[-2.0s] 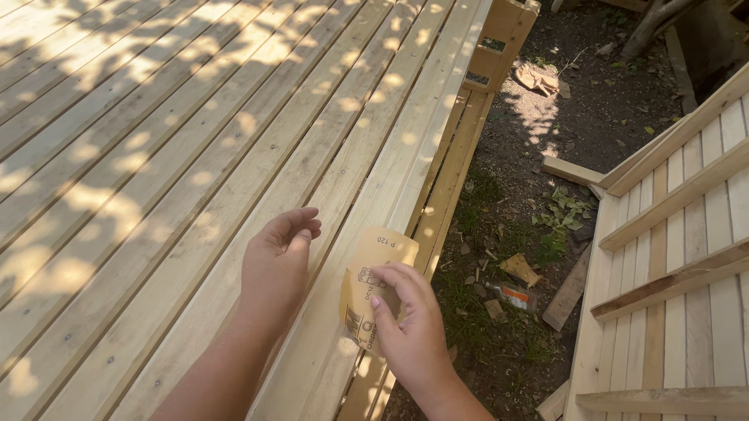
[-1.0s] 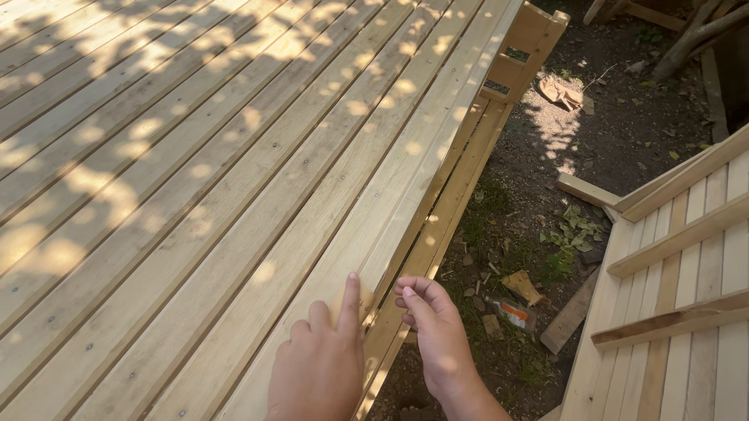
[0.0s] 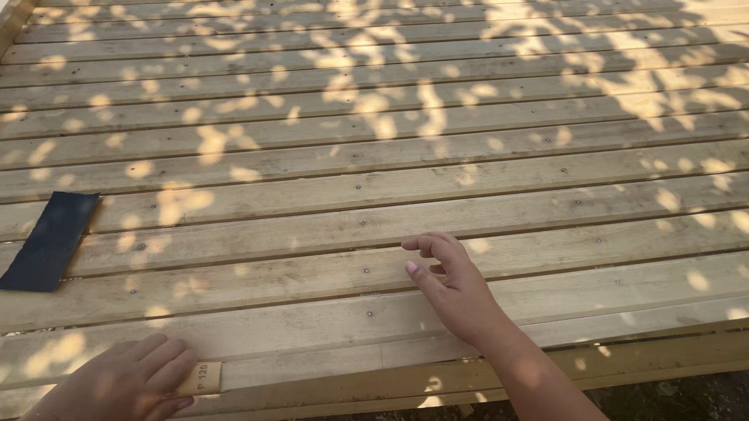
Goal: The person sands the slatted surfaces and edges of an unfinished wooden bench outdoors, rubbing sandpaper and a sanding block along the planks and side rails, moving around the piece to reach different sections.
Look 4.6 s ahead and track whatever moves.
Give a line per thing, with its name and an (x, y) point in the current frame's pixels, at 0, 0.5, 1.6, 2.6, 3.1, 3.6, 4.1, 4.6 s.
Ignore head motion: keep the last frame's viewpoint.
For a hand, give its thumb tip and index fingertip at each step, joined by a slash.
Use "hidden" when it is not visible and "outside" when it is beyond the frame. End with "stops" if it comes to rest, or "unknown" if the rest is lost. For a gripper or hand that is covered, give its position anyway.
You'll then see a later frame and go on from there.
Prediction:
folded sandpaper with tan backing: (197, 379) (448, 343) (108, 374) (459, 322) (224, 358) (86, 372) (380, 328) (175, 355)
left hand: (201, 401)/(201, 362) (452, 369)/(431, 334) (10, 381)/outside (471, 308)/(413, 350) (217, 351)/(157, 397) (34, 386)/outside (382, 324)/(337, 359) (197, 338)/(141, 369)
right hand: (409, 267)/(404, 252) (473, 236)/(457, 228) (351, 260)/(332, 220) (350, 278)/(316, 261) (363, 292)/(325, 266) (381, 293)/(340, 269) (347, 280)/(310, 261) (322, 275)/(288, 256)

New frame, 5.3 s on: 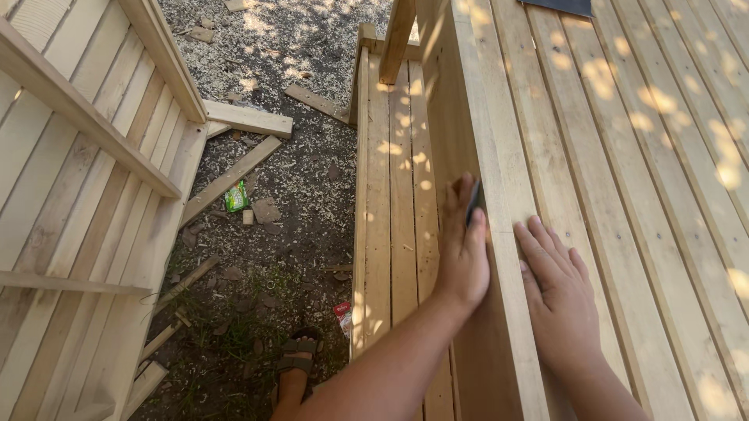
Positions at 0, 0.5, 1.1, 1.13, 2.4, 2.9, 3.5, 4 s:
folded sandpaper with tan backing: (473, 201) (505, 331) (492, 211) (483, 188) (454, 290) (452, 285) (441, 208) (438, 203)
left hand: (479, 210)/(470, 175) (509, 362)/(506, 309) (494, 230)/(490, 187) (488, 213)/(484, 173) (456, 293)/(454, 265) (455, 286)/(458, 263) (443, 221)/(463, 230) (441, 222)/(461, 227)
right hand: (523, 263)/(520, 224) (525, 255)/(523, 215) (526, 251)/(522, 213) (525, 251)/(523, 213) (512, 236)/(515, 207) (508, 224)/(522, 197) (506, 230)/(520, 203) (507, 233)/(520, 205)

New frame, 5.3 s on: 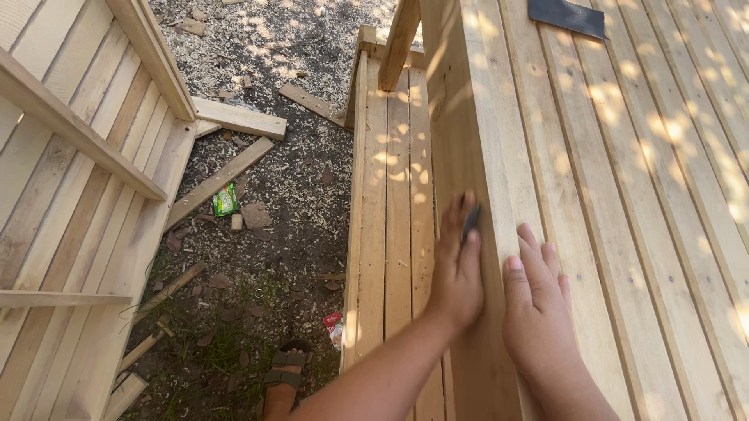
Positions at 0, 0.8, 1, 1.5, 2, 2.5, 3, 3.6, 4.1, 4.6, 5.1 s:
folded sandpaper with tan backing: (472, 221) (465, 76) (458, 172) (459, 9) (459, 273) (457, 191) (436, 133) (443, 174) (448, 173) (447, 182) (472, 204)
left hand: (473, 232)/(470, 193) (460, 87)/(470, 70) (473, 206)/(491, 185) (458, 13)/outside (474, 264)/(477, 231) (461, 203)/(462, 172) (440, 140)/(452, 146) (445, 178)/(448, 156) (450, 168)/(455, 144) (448, 183)/(451, 160) (474, 214)/(476, 178)
right hand: (514, 263)/(519, 233) (541, 244)/(531, 216) (552, 192)/(531, 171) (540, 173)/(535, 149) (552, 165)/(523, 144) (497, 189)/(502, 151) (502, 189)/(506, 153) (490, 146)/(499, 112) (491, 150)/(500, 116) (490, 151)/(500, 118) (524, 156)/(511, 140)

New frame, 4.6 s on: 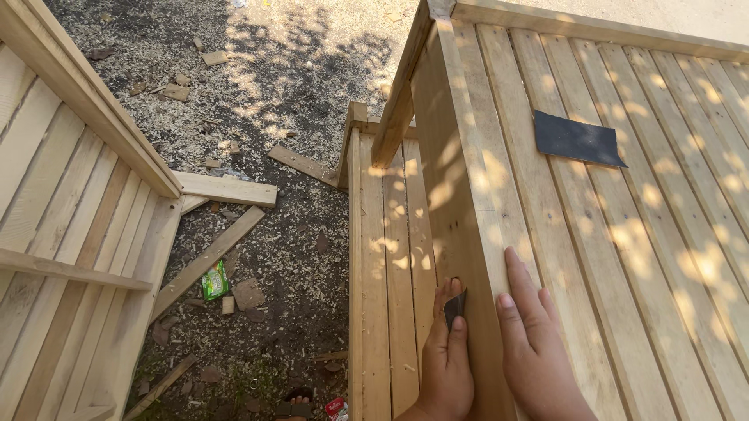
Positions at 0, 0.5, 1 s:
folded sandpaper with tan backing: (455, 308) (485, 344) (469, 100)
left hand: (457, 313)/(458, 280) (489, 357)/(487, 312) (470, 107)/(477, 83)
right hand: (504, 297)/(511, 251) (541, 298)/(522, 265) (526, 314)/(534, 279)

